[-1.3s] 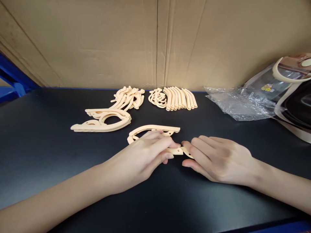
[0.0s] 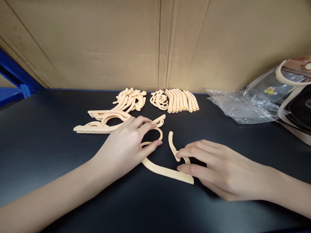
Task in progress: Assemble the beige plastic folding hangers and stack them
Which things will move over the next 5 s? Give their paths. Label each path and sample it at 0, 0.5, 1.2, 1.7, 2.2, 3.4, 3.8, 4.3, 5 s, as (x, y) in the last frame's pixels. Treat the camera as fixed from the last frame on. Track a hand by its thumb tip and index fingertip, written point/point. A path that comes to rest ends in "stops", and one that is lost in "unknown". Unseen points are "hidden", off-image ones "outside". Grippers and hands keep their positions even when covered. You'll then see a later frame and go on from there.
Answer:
beige folding hanger: (156, 150) (161, 152) (171, 156) (175, 160) (169, 140) (169, 141) (169, 141) (123, 111) (101, 119)
left hand: (160, 139)/(156, 128) (159, 139)/(153, 128) (158, 142)/(169, 136) (165, 172)/(180, 140) (160, 148)/(169, 127) (166, 155)/(172, 126) (163, 149)/(172, 126) (123, 125)/(125, 97) (101, 124)/(106, 109)
right hand: (197, 169)/(181, 172) (192, 186)/(180, 181) (193, 140)/(186, 133) (190, 160)/(173, 142) (190, 140)/(195, 148) (192, 141)/(196, 149) (190, 142)/(191, 147) (193, 136)/(188, 137) (190, 138)/(188, 144)

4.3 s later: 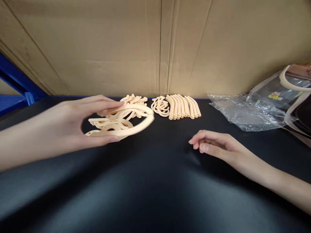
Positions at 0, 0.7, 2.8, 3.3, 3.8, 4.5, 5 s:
beige folding hanger: (124, 122) (102, 128) (104, 129) stops
left hand: (123, 136)/(126, 106) (101, 135)/(108, 117) (91, 137)/(96, 112) (88, 138)/(97, 112) (109, 109)/(106, 106) (138, 111)/(127, 114) (136, 112)/(128, 114)
right hand: (197, 146)/(191, 147) (193, 149)/(191, 154) (193, 151)/(190, 155) (193, 152)/(191, 156) (193, 152)/(190, 157) (195, 153)/(191, 158) (195, 154)/(191, 158)

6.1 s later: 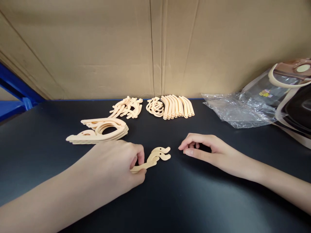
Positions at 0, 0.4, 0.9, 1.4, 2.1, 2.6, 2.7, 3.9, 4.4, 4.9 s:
pair of beige hanger end clips: (150, 162) (149, 164) (149, 164) (149, 164) (149, 164) (149, 164) (149, 164) (149, 164) (156, 167) (166, 177)
beige hanger hook: hidden hidden (155, 106) (152, 113) (153, 138) (148, 138) stops
beige curved hanger arm: hidden hidden hidden hidden hidden (190, 107) (190, 107) (196, 99) (176, 132) (172, 137)
beige curved hanger arm: hidden hidden hidden hidden hidden (193, 107) (193, 107) (198, 97) (175, 128) (170, 134)
left hand: (138, 170)/(133, 174) (152, 107)/(139, 114) (157, 106)/(150, 108) (155, 111)/(145, 112) (149, 138)/(139, 145) (137, 158)/(134, 168) (136, 157)/(134, 166) (136, 160)/(133, 168) (153, 176)/(158, 155) (152, 183)/(161, 169)
right hand: (184, 151)/(180, 153) (184, 152)/(180, 154) (183, 152)/(180, 154) (183, 153)/(180, 155) (195, 120)/(192, 120) (186, 104)/(190, 101) (187, 105)/(190, 100) (194, 99)/(196, 89) (183, 134)/(177, 120) (177, 138)/(174, 127)

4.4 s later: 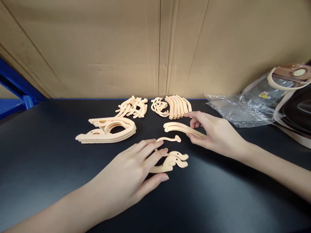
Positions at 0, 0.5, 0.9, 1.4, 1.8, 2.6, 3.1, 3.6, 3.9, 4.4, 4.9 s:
pair of beige hanger end clips: (168, 164) (178, 173) stops
beige hanger hook: (164, 138) (164, 138) (164, 138) (177, 140) (206, 112) (219, 106) (216, 108) (207, 114) (195, 127) (185, 134) (188, 133)
beige curved hanger arm: (184, 130) (179, 135) (178, 136) (176, 135) (182, 136) (182, 135) (172, 160) (148, 175) (136, 167) (142, 162) (148, 156)
beige curved hanger arm: (184, 126) (179, 132) (177, 132) stops
left hand: (167, 172)/(168, 153) (166, 179)/(173, 166) (163, 170)/(167, 168) (155, 152)/(160, 151) (162, 140)/(159, 142) (157, 135)/(153, 136) (155, 137)/(157, 139) (152, 130)/(153, 139) (154, 130)/(159, 137) (162, 158)/(169, 157) (174, 163)/(178, 151)
right hand: (190, 133)/(185, 118) (185, 136)/(182, 126) (184, 143)/(181, 138) (190, 144)/(192, 148) (194, 128)/(199, 127) (201, 118)/(206, 117) (198, 120)/(203, 118) (195, 123)/(195, 124) (187, 137)/(185, 141) (181, 146)/(176, 137) (184, 142)/(175, 130)

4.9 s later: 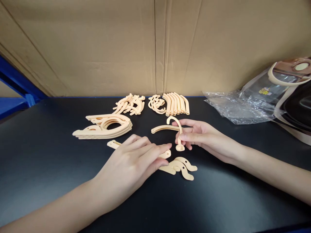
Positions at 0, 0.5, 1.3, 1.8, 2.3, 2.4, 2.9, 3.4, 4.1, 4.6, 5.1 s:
beige hanger hook: (180, 129) (181, 129) (180, 130) (183, 130) (185, 130) (187, 130) (155, 114) (146, 118) (148, 123) (156, 126) (160, 127)
beige curved hanger arm: (140, 151) (146, 149) (148, 148) (147, 149) (147, 150) (148, 150) (145, 147) (127, 164) (126, 169) (129, 173) (129, 174)
beige curved hanger arm: (169, 127) (169, 127) (169, 127) (169, 127) (169, 127) (169, 127) (174, 128) (178, 138) (179, 138) (175, 148) (175, 150)
left hand: (164, 158)/(170, 147) (155, 156)/(176, 144) (159, 158)/(172, 150) (158, 158)/(173, 149) (157, 157)/(172, 147) (157, 155)/(173, 146) (155, 146)/(156, 129) (154, 141)/(154, 135) (153, 138)/(152, 146) (157, 140)/(164, 139) (161, 146)/(166, 144)
right hand: (176, 138)/(169, 127) (177, 137)/(171, 127) (176, 140)/(178, 135) (175, 139)/(180, 135) (175, 140)/(183, 138) (176, 141)/(185, 139) (179, 134)/(175, 128) (188, 134)/(174, 133) (183, 142)/(172, 137) (177, 152)/(177, 152) (179, 150)/(176, 152)

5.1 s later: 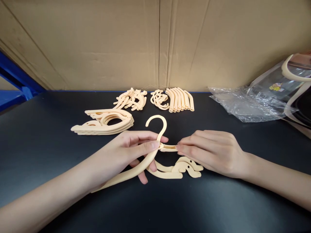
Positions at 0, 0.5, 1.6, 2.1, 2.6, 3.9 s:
beige hanger hook: (164, 124) (165, 122) (167, 120) (178, 126) (171, 122) (174, 128)
beige curved hanger arm: (131, 173) (134, 171) (128, 163) (124, 155) (146, 160) (166, 143)
beige curved hanger arm: (180, 148) (180, 153) (180, 152) (185, 131) (179, 124) (179, 121)
left hand: (165, 143)/(170, 141) (166, 146)/(169, 148) (160, 150)/(152, 166) (166, 157)/(161, 155) (171, 169)/(170, 157) (157, 144)/(166, 139)
right hand: (184, 148)/(180, 150) (185, 155)/(180, 154) (182, 157)/(174, 150) (185, 143)/(177, 140) (180, 150)/(179, 141) (188, 126)/(183, 124)

